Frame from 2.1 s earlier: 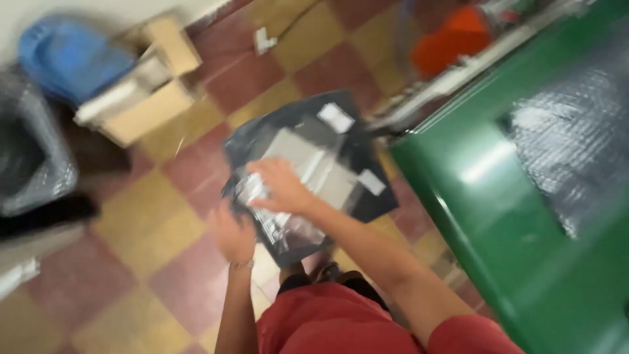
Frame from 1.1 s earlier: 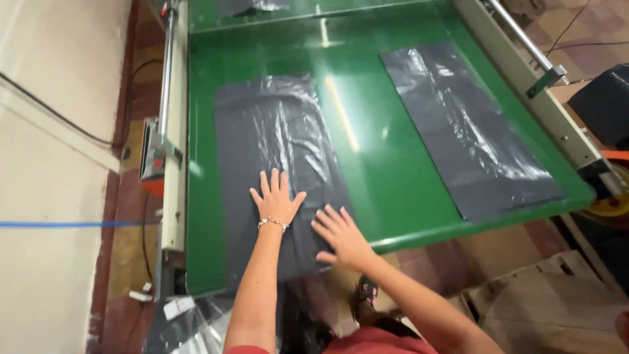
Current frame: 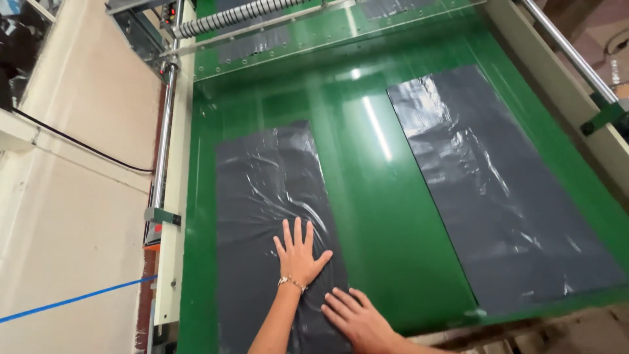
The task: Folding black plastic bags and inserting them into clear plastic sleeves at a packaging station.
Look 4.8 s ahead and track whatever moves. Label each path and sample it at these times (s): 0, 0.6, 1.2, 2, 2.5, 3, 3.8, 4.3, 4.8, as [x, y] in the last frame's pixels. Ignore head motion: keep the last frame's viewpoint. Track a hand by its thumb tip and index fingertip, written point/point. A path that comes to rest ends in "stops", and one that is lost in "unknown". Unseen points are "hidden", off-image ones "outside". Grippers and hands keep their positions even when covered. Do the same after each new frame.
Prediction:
black plastic bag: [277, 236] [252, 271] [273, 258] [277, 208] [276, 221] [275, 224] [275, 225] [271, 226] [266, 227]
left hand: [330, 251]/[309, 222] outside/[262, 330] [234, 291]/[230, 285] [228, 229]/[224, 237] [246, 285]/[239, 281] [254, 284]/[235, 281] [251, 291]/[237, 304] [256, 289]/[246, 290] [291, 261]/[273, 240]
right hand: [344, 340]/[323, 308] [318, 332]/[306, 329] [349, 266]/[348, 257] [318, 171]/[331, 169] [358, 236]/[362, 217] [339, 258]/[356, 249] [352, 254]/[357, 259] [351, 252]/[354, 255] [296, 282]/[291, 247]

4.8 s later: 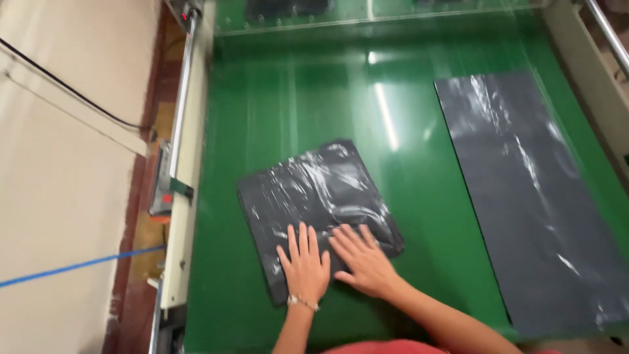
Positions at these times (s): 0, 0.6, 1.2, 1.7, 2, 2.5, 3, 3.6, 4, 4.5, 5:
black plastic bag: [316, 216] [315, 223] [319, 247] [330, 249] [326, 248] [335, 262] [354, 255] [327, 260] stops
black plastic bag: [526, 192] [526, 192] [526, 192] [526, 192] [526, 192] [526, 192] [526, 192] [507, 189] [504, 187] [526, 194] [531, 237]
left hand: [326, 253]/[310, 228] [330, 221]/[325, 213] [245, 241]/[272, 237] [319, 241]/[307, 221] [328, 259]/[303, 230] [318, 323]/[309, 322] [317, 258]/[310, 266] [429, 294]/[424, 269] [590, 335]/[594, 285] [573, 323]/[578, 319] [579, 334]/[564, 328]
right hand: [332, 277]/[330, 238] [326, 166]/[328, 155] [373, 245]/[364, 247] [326, 258]/[325, 224] [319, 248]/[326, 212] [331, 323]/[318, 294] [374, 271]/[367, 269] [624, 289]/outside [604, 285]/outside outside outside

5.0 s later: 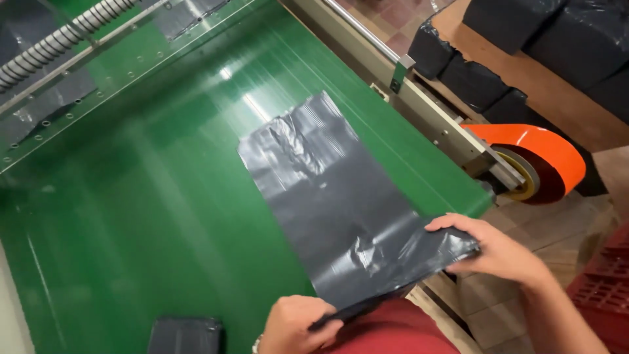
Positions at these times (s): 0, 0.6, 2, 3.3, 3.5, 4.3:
black plastic bag: [187, 336] [187, 336] [187, 336] [187, 336] [187, 336] [208, 346]
black plastic bag: [339, 211] [318, 184] [328, 200] [358, 225] [364, 230] [224, 311]
left hand: [341, 316]/[332, 317] [260, 186]/[253, 186] [271, 213]/[262, 206] [322, 224]/[306, 228] [327, 240]/[315, 238] [173, 334]/[158, 336]
right hand: [451, 266]/[430, 230] [323, 125]/[333, 126] [387, 205]/[376, 197] [378, 238]/[371, 237] [374, 240]/[374, 201] [198, 346]/[184, 325]

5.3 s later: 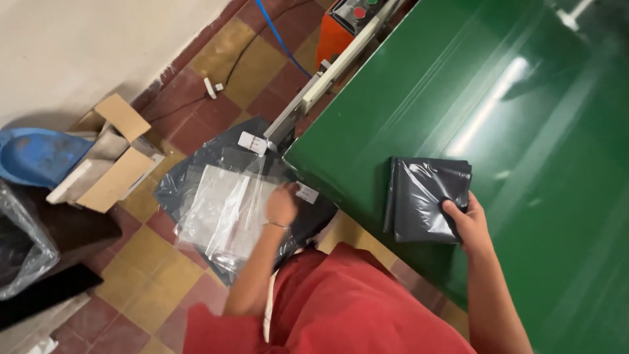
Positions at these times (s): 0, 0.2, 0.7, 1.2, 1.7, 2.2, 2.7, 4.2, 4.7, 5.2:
black plastic bag: [425, 200] [423, 202] [421, 201] [419, 199] [417, 199] [421, 195] [431, 195] [529, 299] [506, 314] [500, 300]
black plastic bag: [430, 199] [429, 202] [427, 200] [426, 198] [427, 199] [426, 195] [435, 194] [548, 308] [527, 322] [521, 307]
white paper label: [307, 194] [308, 194] [310, 196] [308, 207] [443, 202] [436, 194] [444, 192] [572, 313] [554, 325] [547, 311]
clear plastic sleeve: hidden hidden hidden hidden hidden [245, 221] [245, 213] [577, 181] [556, 212] [591, 217]
left hand: [297, 202]/[298, 195] [310, 191]/[313, 186] [316, 188]/[314, 187] [315, 204]/[313, 202] [435, 194]/[425, 194] [369, 203]/[363, 203] [266, 221]/[261, 219] [503, 207]/[495, 204] [484, 250]/[487, 238] [514, 244]/[509, 243]
right hand: [439, 202]/[447, 196] [438, 202]/[447, 194] [437, 201]/[446, 194] [436, 201]/[446, 193] [439, 197]/[446, 186] [436, 195]/[446, 192] [445, 197]/[451, 186] [562, 311]/[569, 299] [549, 327]/[548, 311] [541, 315]/[541, 304]

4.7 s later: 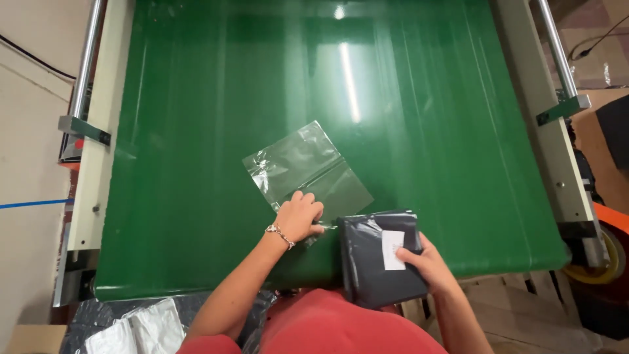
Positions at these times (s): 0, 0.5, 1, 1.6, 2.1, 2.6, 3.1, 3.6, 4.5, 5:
black plastic bag: [381, 259] [365, 253] [338, 254] [338, 244] [340, 241] [341, 239] [342, 240] [342, 248] [312, 221] [335, 309]
black plastic bag: [385, 259] [367, 253] [340, 253] [340, 242] [341, 240] [342, 238] [343, 239] [342, 246] [312, 220] [336, 309]
white paper label: [393, 250] [374, 246] [345, 246] [346, 226] [332, 218] [319, 220] [318, 222] [319, 232] [286, 214] [323, 305]
clear plastic sleeve: [307, 177] [308, 172] [309, 176] [321, 187] [306, 174] [307, 176] [307, 176] [329, 219] [314, 230] [340, 315]
left hand: [321, 229]/[312, 220] [319, 215]/[315, 218] [338, 213]/[331, 215] [348, 229]/[346, 228] [302, 234]/[294, 240] [300, 225]/[296, 230] [298, 226]/[298, 231] [305, 273]/[301, 277] [302, 286]/[301, 290] outside
right hand: [396, 251]/[398, 234] [378, 251]/[385, 235] [343, 248]/[362, 226] [347, 228]/[354, 212] [363, 206]/[366, 205] [369, 204]/[371, 205] [368, 203]/[369, 207] [387, 250]/[385, 256] [397, 229]/[396, 230] [378, 351]/[354, 318]

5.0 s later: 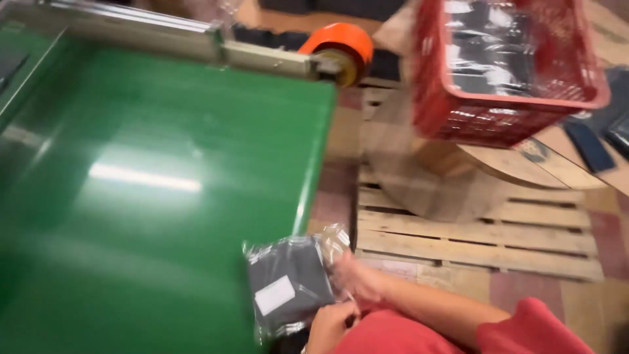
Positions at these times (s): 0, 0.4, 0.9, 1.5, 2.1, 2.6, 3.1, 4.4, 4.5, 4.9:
black plastic bag: [290, 283] [337, 262] [519, 133] [503, 80] [493, 98] [501, 97] [506, 96] stops
black plastic bag: [290, 282] [337, 262] [519, 132] [503, 80] [493, 98] [501, 97] [506, 96] stops
white paper label: [274, 295] [334, 283] [518, 153] [502, 90] hidden hidden [491, 102] stops
clear plastic sleeve: [295, 280] [337, 259] [520, 132] [506, 77] [493, 97] [501, 96] [507, 95] stops
crumpled white paper packet: hidden [593, 80] [593, 80] [593, 80] [593, 80] [593, 80] [591, 79] outside outside [623, 140]
left hand: [357, 324]/[356, 324] [404, 307]/[406, 309] [505, 134]/[480, 110] [515, 80]/[500, 59] [509, 104]/[504, 82] [498, 108]/[495, 89] [610, 75]/[607, 53] outside/[609, 122] [617, 171]/[597, 127] [606, 175]/[583, 137]
right hand: [343, 253]/[320, 263] [367, 261]/[364, 247] [590, 132]/[582, 112] [541, 71]/[545, 66] [529, 88]/[527, 89] [583, 68]/[578, 72] [581, 95]/[610, 87] outside outside [615, 149]/[622, 156]

